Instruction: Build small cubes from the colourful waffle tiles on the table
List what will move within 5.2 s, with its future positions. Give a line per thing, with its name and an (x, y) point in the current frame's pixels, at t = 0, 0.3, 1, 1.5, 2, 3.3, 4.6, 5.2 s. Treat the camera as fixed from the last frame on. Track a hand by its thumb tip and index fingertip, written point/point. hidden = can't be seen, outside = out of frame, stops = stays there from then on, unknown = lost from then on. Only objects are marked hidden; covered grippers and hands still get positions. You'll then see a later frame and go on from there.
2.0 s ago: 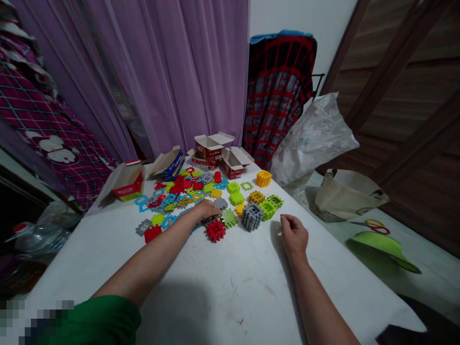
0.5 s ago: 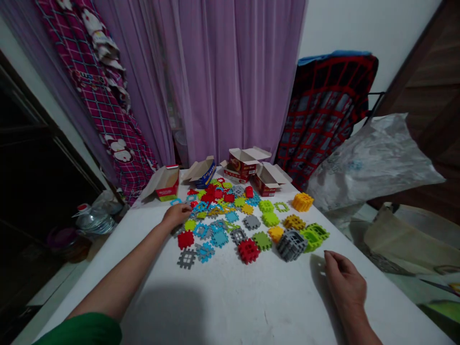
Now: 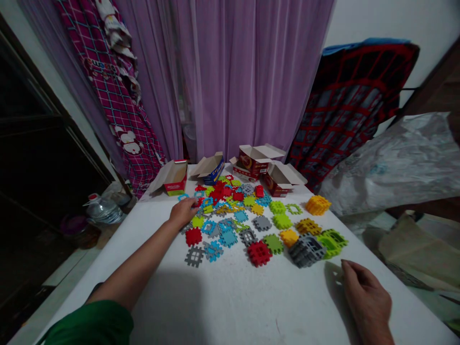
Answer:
lime green solid waffle tile: (198, 221) (198, 221) (198, 218) (240, 263) (237, 256) (225, 250) (282, 218) (282, 219)
left hand: (197, 210)/(198, 208) (197, 226)/(194, 218) (205, 221)/(205, 216) (233, 245)/(232, 243) (230, 262)/(229, 263) (221, 259)/(219, 244) (288, 226)/(275, 216) (215, 215)/(217, 214)

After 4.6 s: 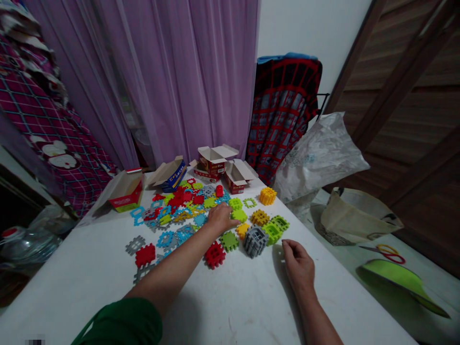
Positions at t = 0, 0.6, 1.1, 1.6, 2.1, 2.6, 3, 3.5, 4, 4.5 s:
red solid waffle tile: (145, 255) (145, 255) (145, 255) (145, 255) (145, 255) (145, 255) (145, 255) (145, 258) (139, 250) (135, 243)
blue open-centre waffle tile: hidden hidden hidden hidden hidden hidden (129, 245) (120, 243) stops
left hand: (242, 222)/(233, 215) (171, 226)/(174, 224) (157, 219)/(163, 214) (164, 226)/(169, 223) (191, 239)/(192, 221) (178, 237)/(172, 225) (132, 247)/(126, 245) (151, 261)/(150, 247) (159, 250)/(164, 241) (157, 253)/(162, 243)
right hand: (283, 242)/(282, 244) (282, 245)/(282, 245) (280, 246)/(283, 246) (280, 245)/(283, 245) (284, 247)/(283, 246) (285, 250)/(284, 247) (286, 249)/(286, 248) (200, 268)/(197, 263) (169, 254)/(168, 239) (195, 222)/(196, 221)

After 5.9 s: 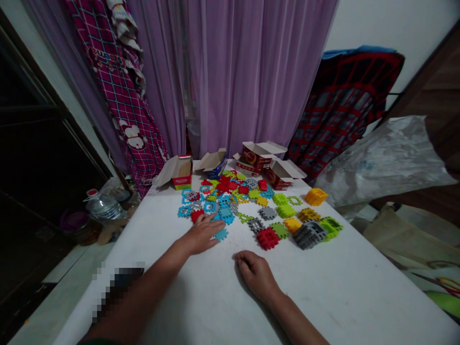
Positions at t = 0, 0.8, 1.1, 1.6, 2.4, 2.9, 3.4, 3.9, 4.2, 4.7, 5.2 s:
pale blue solid waffle tile: (238, 226) (238, 226) (238, 226) (238, 226) (223, 204) (221, 219) (217, 213) (224, 220) (231, 231) (231, 230) (247, 206)
left hand: (215, 241)/(226, 227) (248, 213)/(243, 206) (253, 211)/(247, 204) (224, 219)/(222, 212) (219, 205)/(218, 205) (219, 215)/(218, 221) (216, 211)/(215, 215) (221, 215)/(221, 219) (226, 226)/(226, 226) (232, 239)/(225, 229) (243, 214)/(242, 203)
right hand: (240, 262)/(233, 262) (239, 265)/(229, 263) (239, 264)/(229, 262) (239, 263)/(229, 262) (239, 264)/(230, 263) (239, 264)/(230, 264) (239, 264)/(230, 264) (239, 265)/(230, 265) (239, 265)/(230, 265) (242, 263)/(232, 263) (296, 231)/(294, 248)

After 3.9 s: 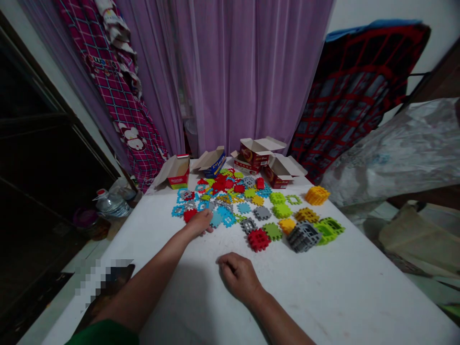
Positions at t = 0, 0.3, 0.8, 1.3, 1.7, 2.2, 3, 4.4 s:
pale blue solid waffle tile: (216, 219) (222, 231) (222, 230) (240, 206) stops
blue window waffle tile: hidden (228, 218) (228, 218) hidden hidden hidden (228, 219) (227, 231)
left hand: (213, 215)/(213, 218) (217, 225)/(218, 226) (222, 239)/(216, 228) (235, 214)/(235, 202) (239, 212)/(239, 202) (241, 213)/(239, 202) (231, 228)/(227, 220) (226, 240)/(222, 227)
right hand: (226, 266)/(216, 265) (226, 266)/(216, 265) (228, 264)/(218, 264) (283, 234)/(282, 252) (277, 233)/(275, 251) (276, 230)/(277, 249) (274, 231)/(274, 248) (271, 231)/(274, 248)

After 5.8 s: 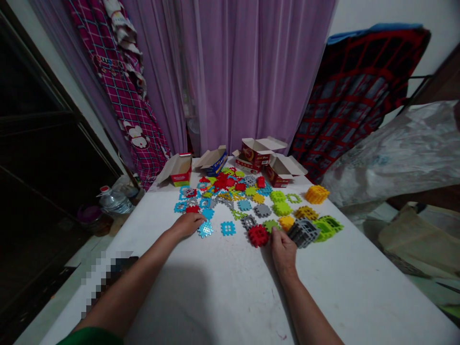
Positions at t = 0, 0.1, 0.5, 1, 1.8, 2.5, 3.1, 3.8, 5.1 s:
blue solid waffle tile: (206, 230) (205, 230) (205, 231) (205, 231) (205, 231) (205, 231) (205, 232) (217, 215) (222, 211)
blue solid waffle tile: (208, 213) (208, 213) (208, 213) (208, 211) (208, 213) (207, 223) (204, 230) (216, 213) (222, 210)
left hand: (203, 220)/(206, 223) (201, 222)/(205, 222) (206, 217)/(204, 218) (209, 214)/(205, 215) (205, 214)/(206, 216) (205, 228)/(205, 218) (204, 239)/(202, 227) (216, 223)/(214, 208) (221, 217)/(219, 206)

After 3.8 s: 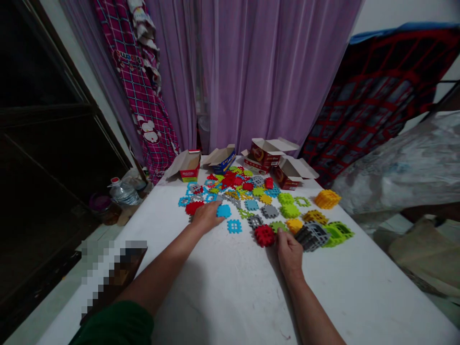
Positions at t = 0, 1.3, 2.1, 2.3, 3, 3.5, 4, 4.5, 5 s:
blue round-hole waffle tile: (211, 198) (211, 198) (211, 198) (212, 198) (216, 226) (216, 225) (218, 227) (234, 224) (234, 225)
left hand: (222, 219)/(221, 205) (228, 214)/(226, 203) (209, 205)/(210, 201) (212, 203)/(212, 201) (207, 224)/(210, 222) (214, 233)/(211, 225) (213, 232)/(216, 231) (231, 229)/(233, 229) (232, 230)/(234, 231)

